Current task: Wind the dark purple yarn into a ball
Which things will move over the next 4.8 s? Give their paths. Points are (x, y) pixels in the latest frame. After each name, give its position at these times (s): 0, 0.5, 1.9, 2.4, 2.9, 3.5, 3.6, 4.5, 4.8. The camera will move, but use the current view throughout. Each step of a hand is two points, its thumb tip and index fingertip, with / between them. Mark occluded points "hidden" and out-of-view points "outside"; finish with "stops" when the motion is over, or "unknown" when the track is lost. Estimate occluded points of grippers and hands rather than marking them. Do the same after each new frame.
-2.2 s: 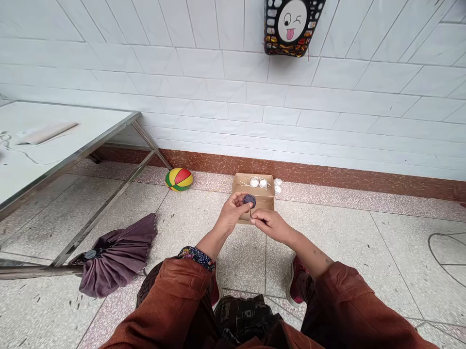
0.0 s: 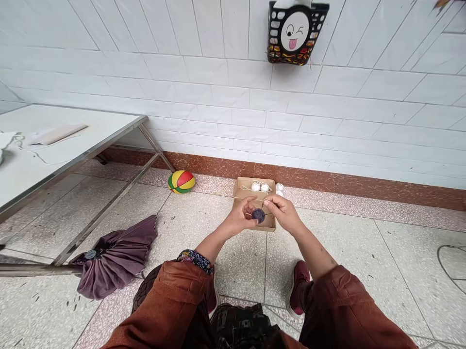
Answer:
dark purple yarn ball: (258, 215) (249, 202) (260, 214) (249, 203) (254, 207) (260, 215) (262, 214) (259, 215) (253, 207)
left hand: (261, 223)/(258, 198) (251, 205)/(246, 191) (262, 220)/(262, 196) (252, 208)/(246, 193) (253, 211)/(253, 191) (261, 221)/(260, 197) (261, 219)/(262, 196) (258, 220)/(261, 198) (256, 213)/(258, 202)
right hand: (265, 202)/(263, 207) (253, 217)/(252, 222) (263, 202)/(263, 208) (251, 219)/(253, 224) (257, 203)/(257, 208) (266, 201)/(266, 206) (264, 203)/(264, 209) (260, 203)/(261, 209) (259, 209)/(259, 215)

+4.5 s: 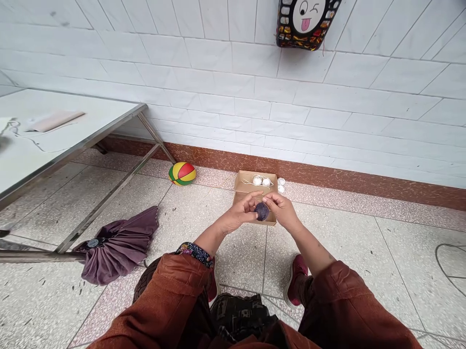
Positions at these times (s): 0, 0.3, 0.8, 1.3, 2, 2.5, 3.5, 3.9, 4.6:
dark purple yarn ball: (261, 210) (256, 201) (256, 203) (262, 208) (251, 200) (260, 208) (260, 212) (251, 200) (246, 199)
left hand: (261, 215)/(264, 193) (258, 208)/(260, 197) (263, 210)/(262, 198) (263, 210)/(264, 194) (257, 205)/(252, 198) (261, 213)/(263, 195) (262, 218)/(260, 208) (253, 205)/(248, 196) (246, 202)/(243, 193)
right hand: (263, 198)/(264, 204) (262, 204)/(262, 210) (261, 204)/(260, 208) (266, 198)/(264, 202) (258, 210)/(259, 215) (260, 199)/(262, 206) (265, 199)/(265, 204) (253, 218)/(253, 223) (249, 210)/(248, 215)

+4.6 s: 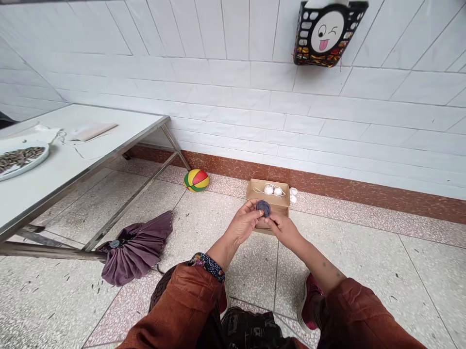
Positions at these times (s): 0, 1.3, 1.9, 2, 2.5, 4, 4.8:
dark purple yarn ball: (263, 208) (268, 216) (272, 229) (266, 220) (254, 220) (271, 205) (286, 206)
left hand: (264, 212)/(261, 202) (271, 223)/(274, 207) (272, 235)/(273, 206) (264, 226)/(266, 203) (257, 229)/(257, 206) (275, 211)/(272, 192) (292, 212)/(286, 203)
right hand: (265, 220)/(264, 225) (274, 217)/(272, 221) (274, 213)/(274, 218) (270, 213)/(267, 216) (260, 215)/(256, 218) (276, 219)/(275, 224) (291, 222)/(289, 225)

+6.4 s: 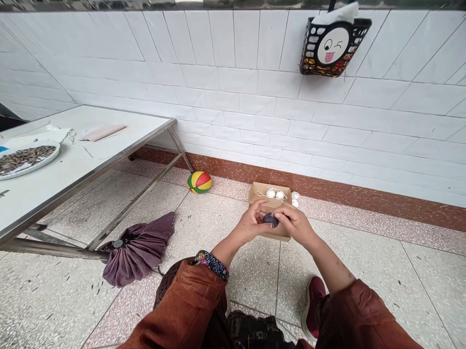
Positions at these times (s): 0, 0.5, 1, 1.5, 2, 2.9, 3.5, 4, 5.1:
dark purple yarn ball: (271, 220) (262, 212) (272, 216) (277, 224) (275, 223) (272, 206) (283, 222) (276, 210) (274, 214)
left hand: (277, 228)/(270, 202) (266, 222)/(259, 196) (275, 225)/(268, 199) (277, 233)/(276, 202) (276, 232)/(274, 203) (273, 208)/(272, 199) (283, 220)/(284, 208) (276, 215)/(276, 205) (278, 224)/(275, 210)
right hand: (276, 214)/(272, 219) (266, 234)/(263, 237) (272, 219)/(268, 220) (279, 209)/(277, 215) (282, 211)/(280, 216) (277, 219)/(276, 224) (286, 212)/(284, 217) (280, 217)/(278, 222) (280, 220)/(278, 224)

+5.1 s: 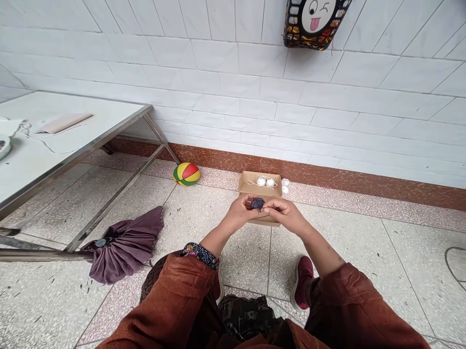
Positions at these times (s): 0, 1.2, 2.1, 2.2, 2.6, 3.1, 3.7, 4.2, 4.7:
left hand: (262, 212)/(260, 198) (263, 210)/(260, 195) (258, 206)/(256, 193) (256, 209)/(257, 196) (268, 219)/(270, 196) (262, 219)/(267, 205) (261, 209)/(262, 194) stops
right hand: (264, 209)/(262, 212) (263, 207)/(265, 213) (261, 214)/(262, 219) (263, 214)/(263, 218) (268, 200)/(268, 205) (266, 205)/(266, 211) (266, 205)/(265, 208) (264, 206)/(265, 208) (265, 206)/(265, 201)

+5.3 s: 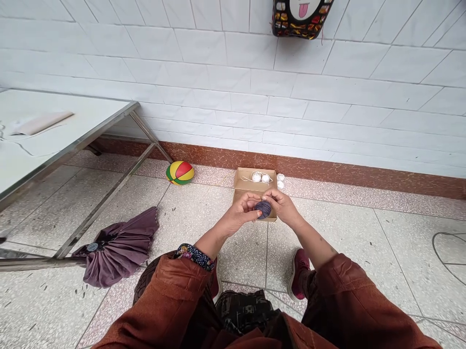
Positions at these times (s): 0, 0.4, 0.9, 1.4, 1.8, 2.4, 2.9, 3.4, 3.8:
dark purple yarn ball: (264, 208) (246, 196) (261, 210) (254, 204) (250, 197) (258, 205) (262, 214) (254, 204) (251, 196)
left hand: (263, 212)/(260, 201) (249, 199)/(246, 192) (264, 219)/(258, 206) (260, 213)/(252, 202) (253, 204)/(244, 194) (260, 216)/(254, 201) (263, 224)/(260, 210) (260, 213)/(254, 201) (255, 203)/(248, 190)
right hand: (263, 196)/(264, 201) (259, 205)/(258, 209) (261, 197)/(262, 202) (260, 208)/(260, 212) (257, 207)/(257, 212) (259, 201)/(259, 206) (262, 198)/(262, 204) (260, 208)/(259, 213) (259, 207)/(259, 211)

